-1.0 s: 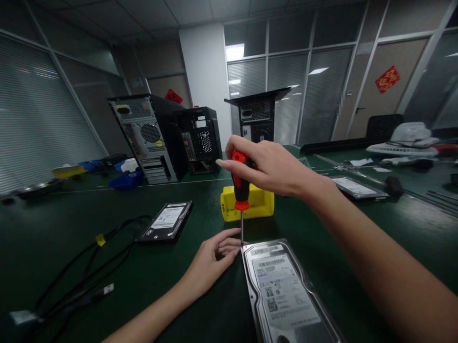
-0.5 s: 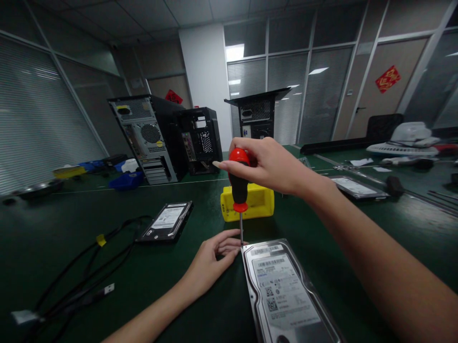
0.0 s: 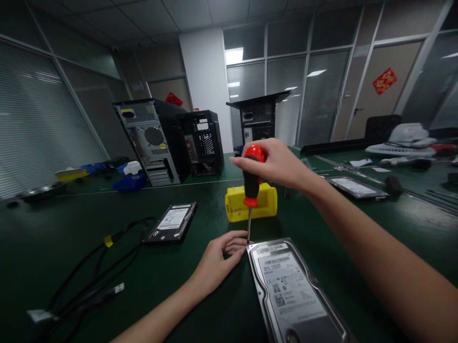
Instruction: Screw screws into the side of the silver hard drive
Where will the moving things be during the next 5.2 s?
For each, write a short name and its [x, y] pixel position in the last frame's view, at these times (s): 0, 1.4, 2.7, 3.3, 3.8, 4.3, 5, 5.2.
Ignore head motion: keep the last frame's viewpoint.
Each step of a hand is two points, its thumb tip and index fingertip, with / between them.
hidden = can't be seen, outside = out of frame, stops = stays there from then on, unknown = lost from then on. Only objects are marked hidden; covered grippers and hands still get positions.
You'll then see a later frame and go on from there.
red and black screwdriver: [251, 197] [317, 219] [320, 221] [306, 207] [288, 190] [257, 176] [281, 157] [283, 157]
left hand: [246, 249]/[250, 234] [251, 245]/[251, 249] [247, 239]/[253, 245] [249, 239]/[258, 241] [243, 247]/[253, 244] [237, 248]/[246, 236] [239, 240]/[243, 244] [240, 241]/[242, 244]
right hand: [234, 158]/[254, 166] [326, 229]/[323, 219] [328, 232]/[330, 222] unknown

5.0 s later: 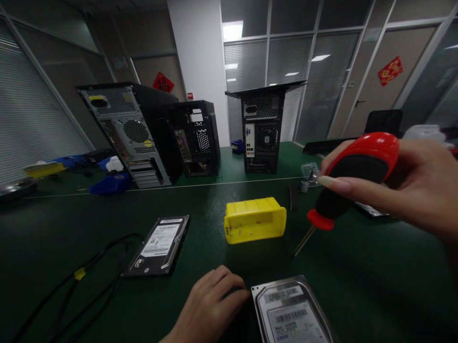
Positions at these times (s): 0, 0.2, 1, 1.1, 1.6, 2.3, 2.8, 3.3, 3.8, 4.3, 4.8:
red and black screwdriver: [326, 210] [330, 210] [329, 210] [322, 211] [311, 194] [304, 220] [295, 233] [283, 245] [273, 248] [269, 248] [268, 249]
left hand: [246, 295]/[250, 295] [246, 295]/[249, 295] [247, 297]/[250, 297] [248, 297]/[251, 297] [246, 288]/[249, 288] [249, 292]/[256, 287] [251, 293]/[257, 289] [248, 295]/[257, 289] [248, 293]/[256, 291] [248, 294]/[257, 292] [251, 292]/[261, 290]
right hand: [321, 187]/[320, 179] [326, 183]/[325, 178] [321, 191]/[318, 181] [314, 194]/[311, 182] [304, 163]/[303, 163] [288, 206]/[293, 195] [280, 227]/[284, 210] [274, 245]/[278, 226] [269, 250]/[272, 233] [265, 249]/[270, 233] [261, 249]/[269, 234]

